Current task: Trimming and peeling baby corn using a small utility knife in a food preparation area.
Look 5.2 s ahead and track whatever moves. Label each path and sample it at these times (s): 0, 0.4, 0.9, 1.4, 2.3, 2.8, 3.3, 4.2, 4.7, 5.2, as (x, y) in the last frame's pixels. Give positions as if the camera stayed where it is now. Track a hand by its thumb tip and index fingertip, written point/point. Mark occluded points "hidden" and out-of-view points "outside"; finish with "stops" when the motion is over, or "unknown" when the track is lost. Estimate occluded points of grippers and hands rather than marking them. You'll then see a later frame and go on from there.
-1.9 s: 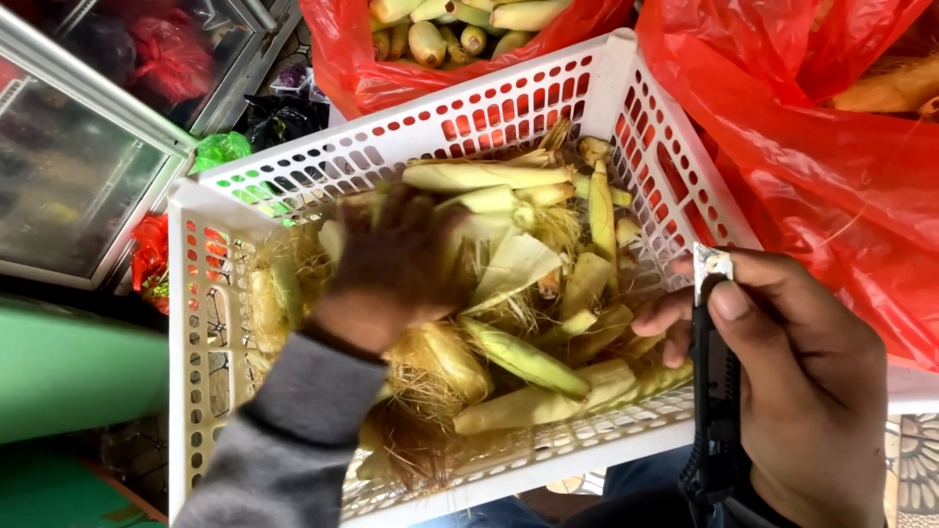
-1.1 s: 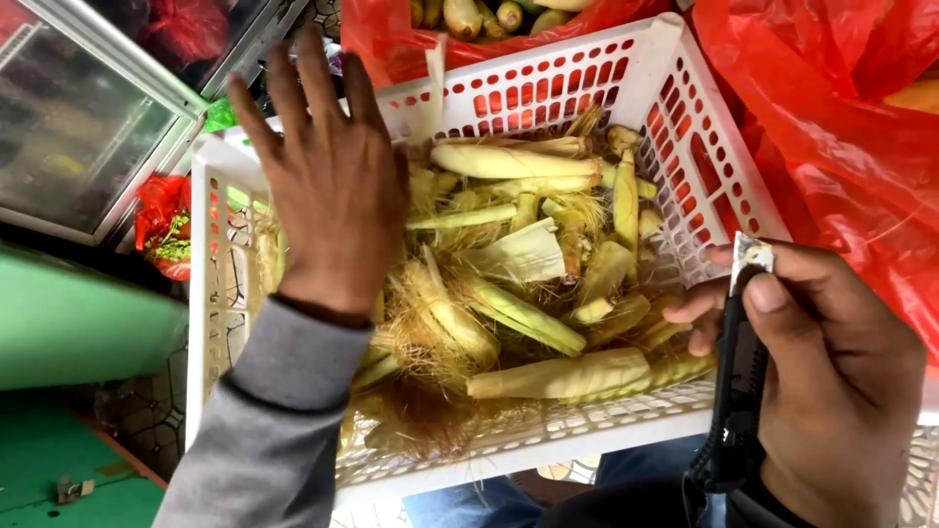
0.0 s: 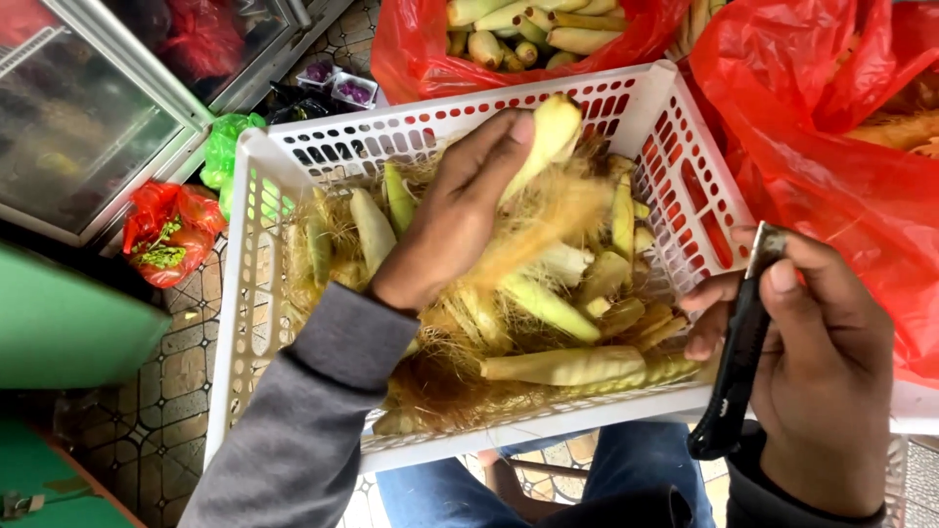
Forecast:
black utility knife: (738, 349) (752, 341) (816, 305) (690, 250) (679, 249) (696, 267) (693, 264) (694, 269) (711, 280) (714, 282)
plump pale baby corn: (537, 147) (560, 159) (584, 187) (593, 195) (613, 218) (621, 220) (626, 224) (635, 228) (635, 227) (627, 223)
left hand: (516, 134)/(546, 129) (575, 176)/(582, 140) (595, 203)/(610, 133) (603, 203)/(623, 157) (640, 246)/(639, 164) (639, 265)/(638, 177) (633, 251)/(634, 185) (639, 257)/(637, 184) (650, 253)/(651, 186) (640, 244)/(647, 206)
right hand: (776, 273)/(754, 244) (794, 290)/(758, 252) outside/(870, 247) (685, 261)/(689, 231) (680, 264)/(689, 235) (685, 268)/(694, 240) (698, 273)/(708, 251) (698, 275)/(711, 253) (692, 277)/(701, 251) (688, 273)/(703, 252)

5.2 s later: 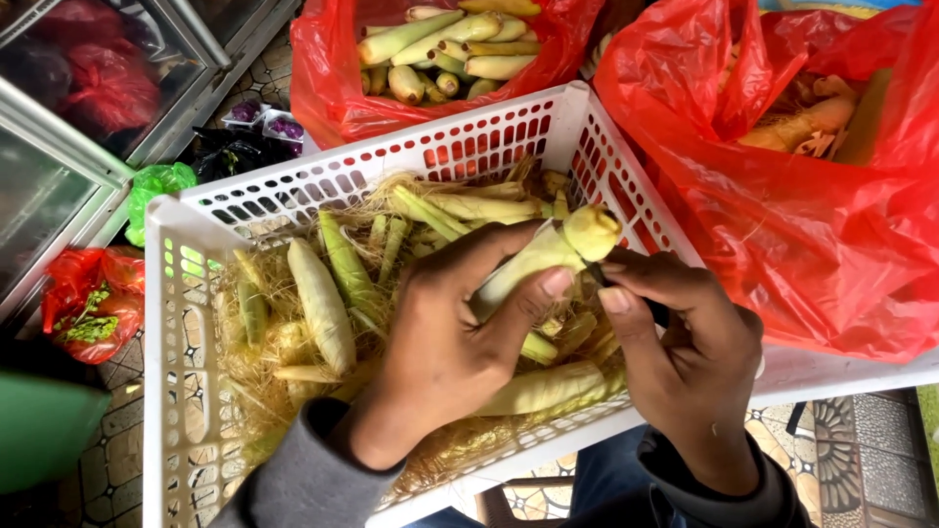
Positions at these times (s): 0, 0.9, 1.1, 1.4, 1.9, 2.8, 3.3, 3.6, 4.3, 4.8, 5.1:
black utility knife: (637, 299) (582, 294) (563, 282) (559, 279) (570, 294) (598, 283) (612, 277) (613, 283) (601, 293) stops
plump pale baby corn: (543, 258) (463, 217) (461, 214) (459, 207) (458, 205) (262, 160) (514, 242) (532, 264) (520, 276) (532, 264) (535, 251)
left hand: (557, 278)/(560, 238) (464, 227)/(481, 158) (465, 232)/(480, 160) (470, 234)/(465, 148) (469, 234)/(475, 157) (286, 187)/(252, 86) (516, 288)/(515, 209) (532, 308)/(533, 232) (520, 302)/(520, 258) (503, 293)/(500, 242) (506, 290)/(509, 263)
right hand: (611, 294)/(622, 271) (560, 272)/(560, 246) (533, 255)/(539, 244) (532, 248)/(531, 240) (532, 242)/(538, 240) (483, 286)/(479, 288) (551, 246)/(561, 200) (573, 237)/(589, 224) (544, 267)/(557, 243) (579, 239)/(565, 214) (567, 245)/(561, 216)

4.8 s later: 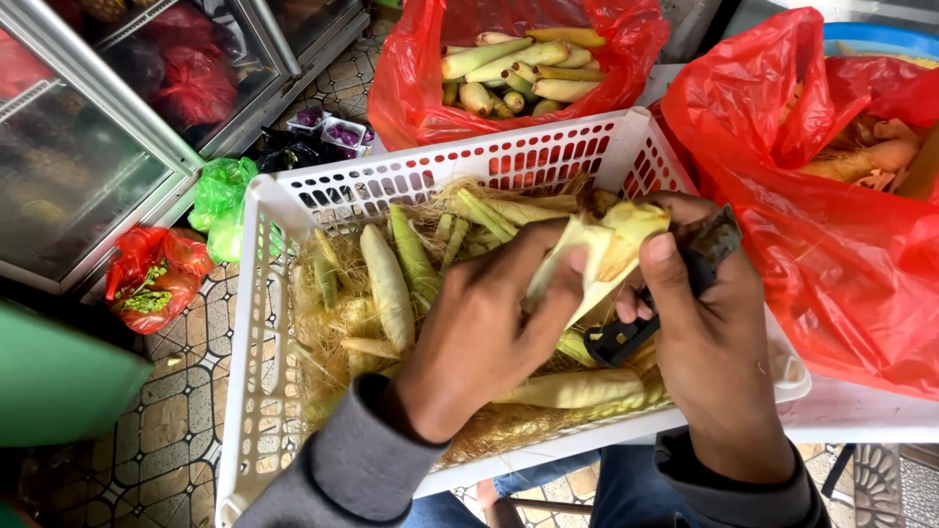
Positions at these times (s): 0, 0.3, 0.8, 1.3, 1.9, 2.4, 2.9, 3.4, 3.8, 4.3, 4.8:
black utility knife: (672, 290) (672, 288) (670, 285) (661, 290) (657, 289) (673, 287) (699, 267) (707, 274) (711, 283) (730, 287) (730, 284)
plump pale baby corn: (605, 258) (610, 245) (593, 248) (592, 252) (581, 253) (590, 254) (610, 241) (615, 249) (616, 258) (643, 249) (651, 261)
left hand: (576, 281)/(577, 237) (583, 276)/(587, 253) (591, 274)/(567, 214) (558, 261)/(567, 251) (545, 240)/(541, 229) (539, 245)/(521, 208) (559, 251)/(552, 210) (546, 253)/(546, 280) (598, 293)/(585, 231) (505, 207)/(516, 241) (616, 296)/(596, 198)
right hand: (654, 237)/(636, 218) (641, 243)/(632, 220) (639, 246)/(623, 187) (617, 261)/(605, 219) (597, 272)/(591, 220) (629, 248)/(634, 184) (639, 242)/(624, 213) (668, 238)/(657, 217) (661, 259)/(672, 233) (706, 260)/(711, 212) (720, 244)/(739, 242)

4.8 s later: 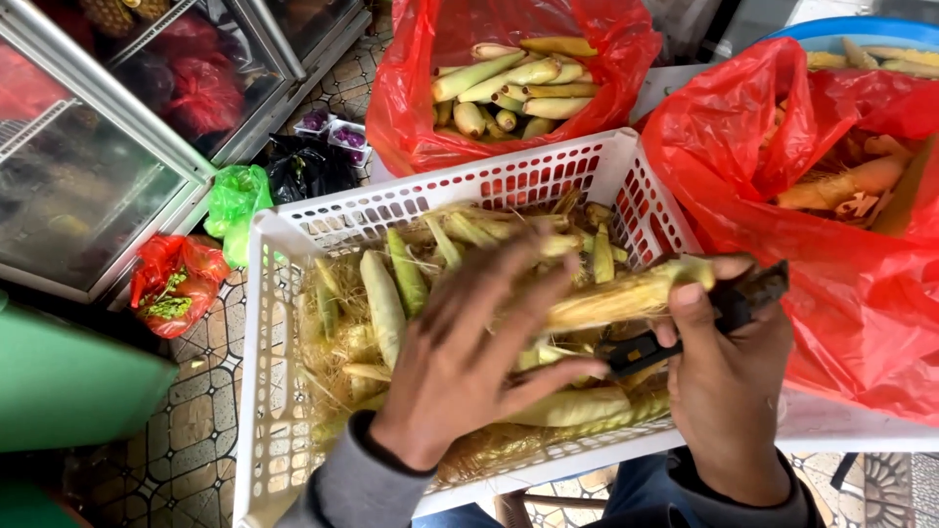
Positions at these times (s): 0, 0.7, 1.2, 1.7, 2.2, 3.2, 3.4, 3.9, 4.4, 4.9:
black utility knife: (695, 321) (705, 316) (727, 312) (694, 329) (657, 344) (622, 344) (628, 353) (632, 353) (645, 343) (645, 349)
plump pale baby corn: (624, 298) (627, 285) (659, 278) (631, 319) (584, 367) (569, 285) (541, 290) (525, 311) (535, 295) (572, 262)
left hand: (582, 341)/(556, 258) (529, 315)/(535, 308) (489, 295)/(479, 230) (542, 358)/(578, 340) (513, 329)/(509, 342) (567, 324)/(574, 270) (554, 310)/(522, 236) (449, 241)/(456, 265) (394, 209)/(411, 225) (568, 316)/(577, 267)
right hand: (686, 284)/(706, 280) (693, 278)/(708, 272) (726, 273)/(738, 227) (686, 296)/(684, 221) (610, 332)/(606, 253) (563, 351)/(581, 327) (568, 353)/(572, 325) (573, 350)/(562, 309) (588, 328)/(573, 299) (628, 312)/(607, 288)

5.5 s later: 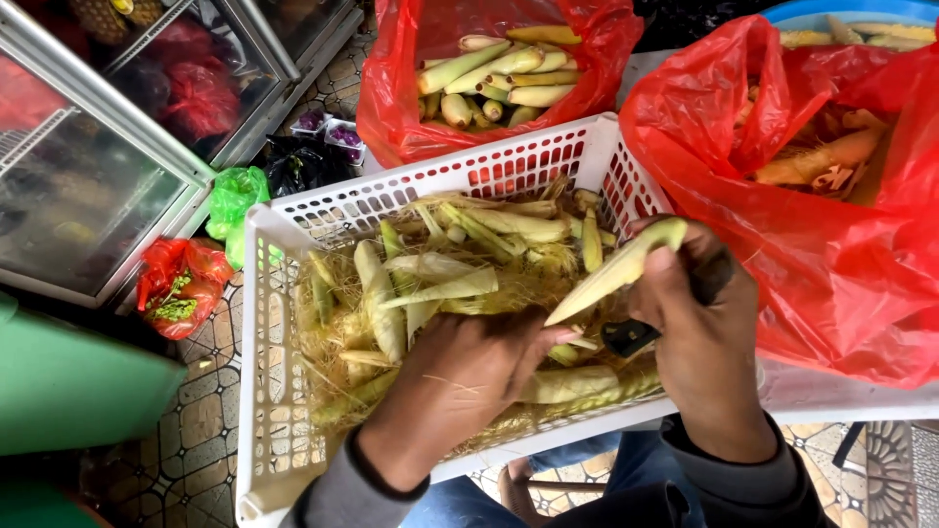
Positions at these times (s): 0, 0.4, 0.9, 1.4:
black utility knife: (675, 304) (720, 331) (758, 424) outside
plump pale baby corn: (616, 271) (686, 252) (771, 286) hidden
left hand: (559, 345)/(545, 338) (442, 323)/(442, 238) (782, 323)/(727, 283) (544, 324)/(573, 286)
right hand: (657, 257)/(635, 249) (769, 262)/(731, 283) (877, 314)/(779, 307) outside

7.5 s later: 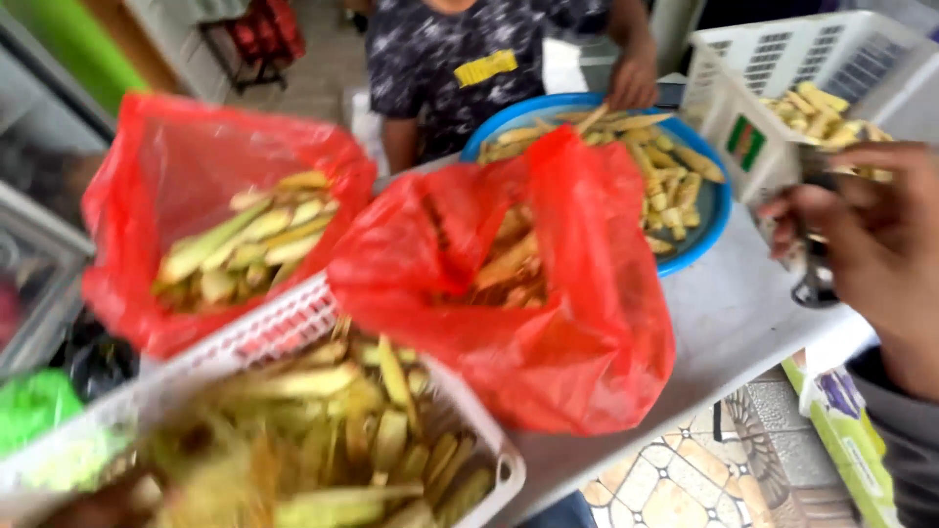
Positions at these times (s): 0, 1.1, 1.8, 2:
black utility knife: (816, 227) (417, 406) (443, 402) (446, 394)
slender green baby corn: hidden hidden (337, 389) (260, 426)
pile of corn husks and silk: (293, 447) outside (260, 506) (260, 506)
left hand: (121, 496)/(126, 511) (313, 456)/(346, 412) (344, 396)/(375, 359) (323, 429)/(317, 393)
right hand: (805, 190)/(821, 160) (412, 372)/(412, 341) (449, 377)/(440, 338) (450, 380)/(443, 334)

